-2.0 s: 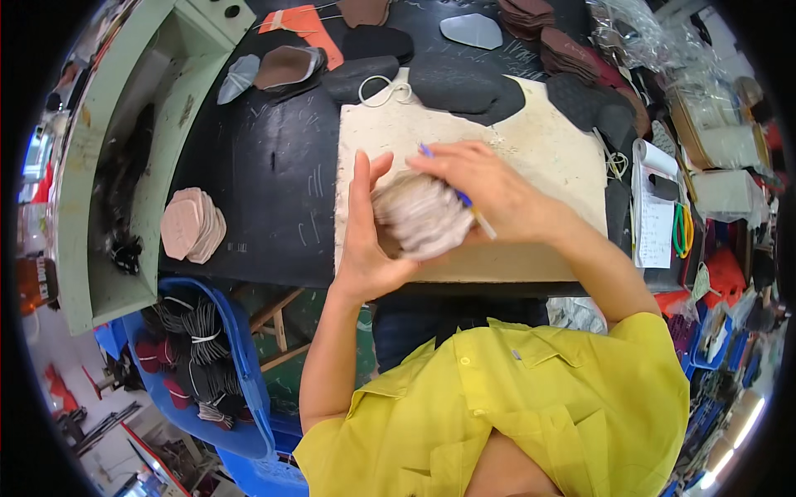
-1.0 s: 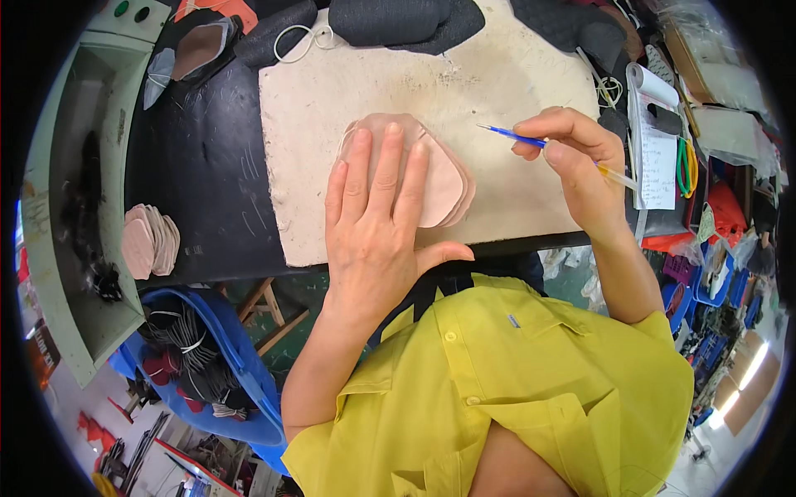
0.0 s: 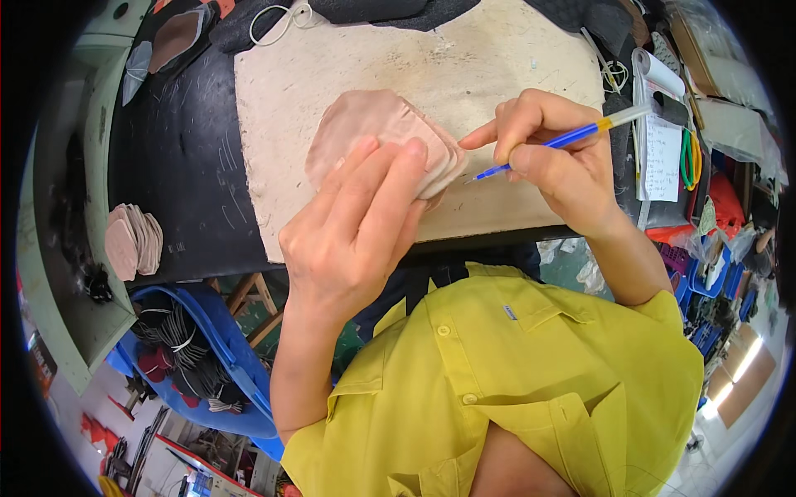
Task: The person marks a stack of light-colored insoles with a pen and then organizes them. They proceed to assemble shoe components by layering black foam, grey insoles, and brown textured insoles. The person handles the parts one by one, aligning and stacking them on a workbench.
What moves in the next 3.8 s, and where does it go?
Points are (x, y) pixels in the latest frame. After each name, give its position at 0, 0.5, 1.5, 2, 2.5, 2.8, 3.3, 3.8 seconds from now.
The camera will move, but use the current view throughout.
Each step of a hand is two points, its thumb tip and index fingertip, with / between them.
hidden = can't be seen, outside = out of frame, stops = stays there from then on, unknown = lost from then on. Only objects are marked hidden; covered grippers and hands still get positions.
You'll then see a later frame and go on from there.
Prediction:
stack of pinkish-beige insole pieces: (383, 147) (377, 151) (371, 154) (366, 155) (390, 154) (366, 154) (364, 156) (381, 153)
blue pen with clear end: (566, 139) (535, 146) (499, 157) (517, 139) (569, 99) (451, 146) (460, 135) (477, 119)
left hand: (409, 191)/(413, 151) (390, 192)/(402, 148) (389, 202)/(409, 167) (385, 187)/(402, 157) (413, 222)/(299, 167) (407, 193)/(257, 121) (407, 186)/(292, 106) (397, 191)/(325, 108)
right hand: (515, 158)/(508, 164) (482, 165)/(480, 170) (456, 170)/(451, 166) (467, 162)/(460, 159) (521, 104)/(509, 105) (408, 161)/(396, 159) (417, 149)/(406, 147) (423, 131)/(415, 129)

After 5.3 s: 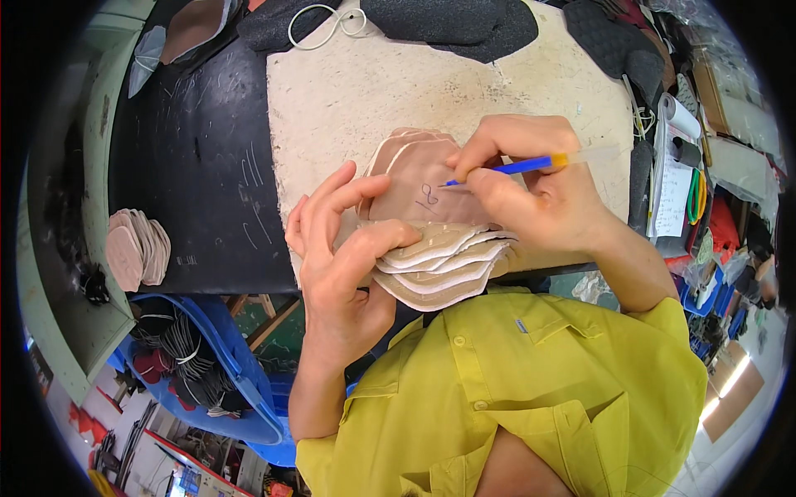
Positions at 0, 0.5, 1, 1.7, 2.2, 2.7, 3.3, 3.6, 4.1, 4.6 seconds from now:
stack of pinkish-beige insole pieces: (429, 217) (439, 209) (427, 226) (428, 228) (445, 209) (446, 195) (374, 171) (370, 173) (354, 161) (352, 278)
blue pen with clear end: (527, 165) (562, 119) (483, 167) (504, 151) (578, 127) (567, 112) stops
white rubber band: (321, 26) (321, 26) (321, 26) (321, 26) (321, 26) (321, 26) (321, 26) (321, 26) (301, 23) (349, 103)
left hand: (398, 255)/(410, 234) (383, 261)/(396, 190) (391, 270)/(417, 253) (392, 268)/(421, 247) (412, 238)/(426, 210) (451, 254)/(437, 204) (429, 310)/(268, 133) (430, 219)/(281, 119) (389, 199)/(325, 142) (382, 281)/(333, 196)
right hand: (479, 182)/(466, 178) (524, 127)/(504, 130) (449, 178)/(442, 174) (464, 163)/(453, 165) (582, 112)/(565, 90) (522, 223)/(479, 142) (406, 217)/(375, 81) (415, 204)/(372, 95) (346, 14)/(354, 15) (500, 267)/(465, 274)

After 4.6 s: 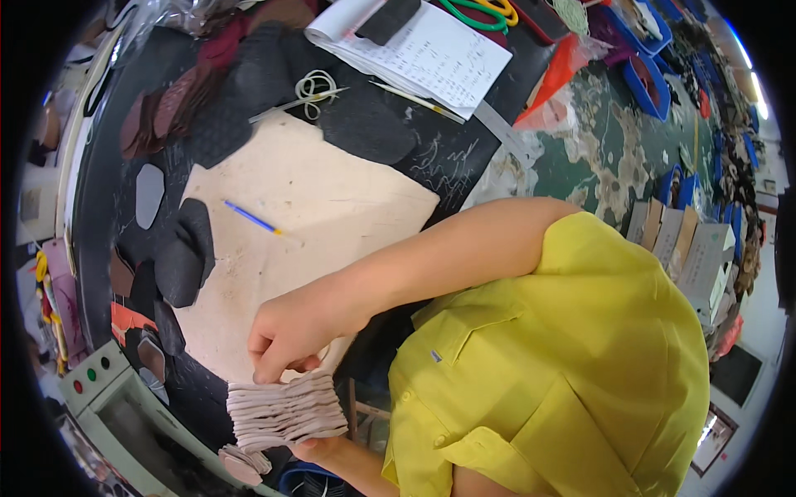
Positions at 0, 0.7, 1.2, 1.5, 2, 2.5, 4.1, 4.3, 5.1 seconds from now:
stack of pinkish-beige insole pieces: (286, 411) (267, 409) (259, 423) (274, 360) (196, 335) stops
stack of pinkish-beige insole pieces: (244, 465) (244, 465) (244, 465) (244, 465) (244, 465) (245, 442) (276, 319) (297, 322) (331, 354)
white rubber band: (215, 349) (307, 391) (261, 382) (232, 364) (193, 337) stops
white rubber band: hidden hidden hidden hidden hidden outside hidden (248, 291) (272, 279)
left hand: (292, 405)/(251, 385) (259, 436)/(262, 395) (293, 395)/(243, 381) (272, 408)/(241, 376) (234, 400)/(220, 398) (237, 456)/(239, 457) (317, 341)/(227, 348) (326, 335)/(249, 338) (317, 410)/(278, 324)
right hand: (273, 386)/(281, 393) (322, 334)/(321, 312) (316, 402)/(246, 372) (333, 432)/(314, 428) (323, 61)/(317, 56) outside (313, 334)/(228, 304) (321, 328)/(248, 308) (266, 339)/(264, 349)

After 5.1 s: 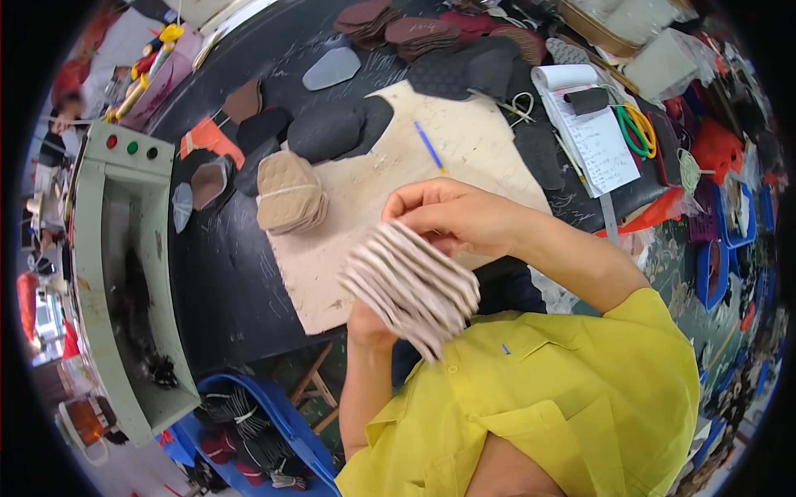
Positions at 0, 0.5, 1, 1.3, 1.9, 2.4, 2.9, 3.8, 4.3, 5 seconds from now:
stack of pinkish-beige insole pieces: (291, 194) (291, 194) (291, 194) (291, 194) (305, 223) hidden hidden hidden hidden hidden
stack of pinkish-beige insole pieces: (410, 286) (363, 283) (380, 303) (341, 258) (287, 188) (259, 382) (304, 480) stops
white rubber band: (444, 188) (505, 186) (433, 154) (440, 209) (275, 190) (247, 411) hidden hidden hidden hidden
stack of charcoal textured pieces: (336, 128) (336, 128) (336, 128) (336, 128) (336, 128) (336, 128) (336, 128) (336, 128) (353, 131) (361, 168)
small bunch of dark grey pieces: (490, 72) (490, 72) (490, 72) (490, 72) (490, 72) (490, 72) (490, 72) (482, 68) (342, 121) hidden
left hand: (381, 315)/(385, 234) (363, 313)/(341, 256) (374, 253)/(390, 259) (337, 258)/(350, 212) (275, 200)/(274, 184) (258, 424)/(228, 397) (297, 478)/(297, 479) (324, 187)/(331, 167) (331, 141)/(316, 116) (388, 188)/(305, 143)
right hand: (401, 225)/(386, 233) (499, 276)/(426, 227) (455, 159)/(460, 145) (493, 155)/(385, 167) (314, 163)/(318, 164) (309, 315)/(287, 300) (353, 262)/(347, 251) (491, 55)/(487, 31) (335, 122)/(333, 91) (386, 191)/(345, 100)

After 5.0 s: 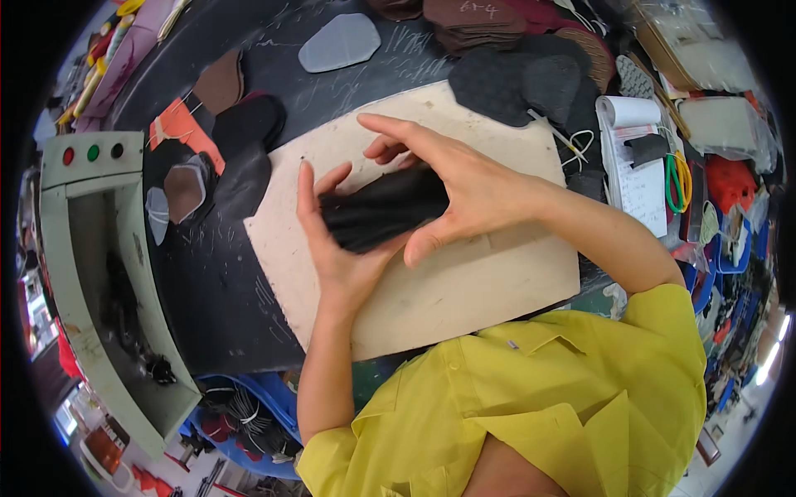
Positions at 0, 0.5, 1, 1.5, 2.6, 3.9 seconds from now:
stack of charcoal textured pieces: (383, 209) (367, 190) (348, 256) (336, 244) (359, 192) (359, 192)
stack of black fabric pieces: (249, 123) (249, 123) (249, 123) (249, 123) (250, 117) (290, 222)
left hand: (413, 231)/(307, 166) (353, 212)/(321, 189) (355, 288)/(328, 257) (347, 265)/(290, 206) (209, 195)/(216, 185) (258, 253)/(286, 205)
right hand: (417, 256)/(368, 116) (429, 135)/(424, 119) (380, 233)/(363, 230) (368, 256)/(335, 214) (277, 111)/(264, 97) (333, 249)/(330, 233)

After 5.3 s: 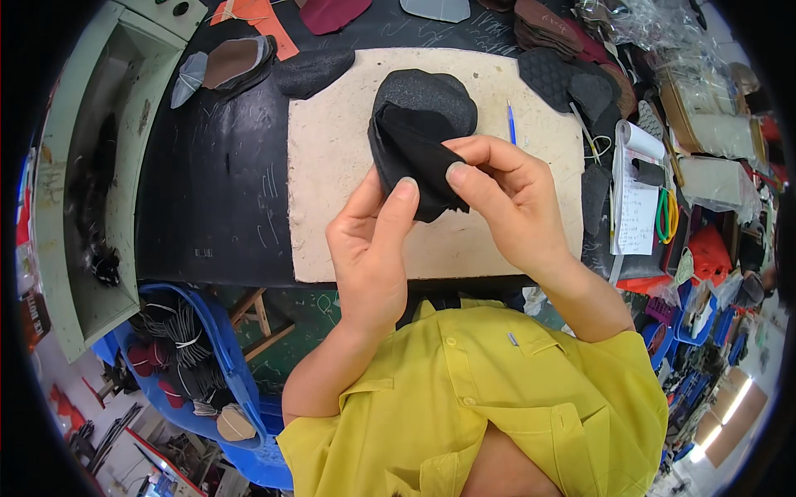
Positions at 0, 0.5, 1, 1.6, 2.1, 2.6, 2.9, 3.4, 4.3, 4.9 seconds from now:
stack of black fabric pieces: (420, 159) (433, 175) (439, 175) (463, 117) (459, 185) (423, 225) (479, 206) (462, 215) (451, 205) (451, 205)
black pieces topped with translucent grey sheet: hidden (409, 145) (401, 172) (341, 138) (380, 207) (372, 229) (381, 246) (368, 252) (380, 250) (384, 245)
green-handled scissors: (663, 215) (663, 215) (663, 215) (663, 215) (663, 215) (663, 215) (663, 215) (663, 215) (659, 212) (632, 333)
left hand: (406, 186)/(412, 148) (427, 216)/(408, 159) (397, 192)/(406, 167) (338, 210)/(328, 172) (376, 225)/(376, 194) (403, 226)/(399, 218) (375, 224)/(372, 209) (364, 229)/(364, 225) (398, 241)/(386, 225) (387, 227)/(385, 216)
right hand: (451, 179)/(441, 168) (438, 186)/(435, 174) (447, 187)/(445, 177) (506, 165)/(496, 143) (481, 215)/(480, 199) (421, 265)/(434, 217) (498, 195)/(478, 189) (480, 203)/(466, 199) (668, 217)/(674, 206) (625, 318)/(613, 296)

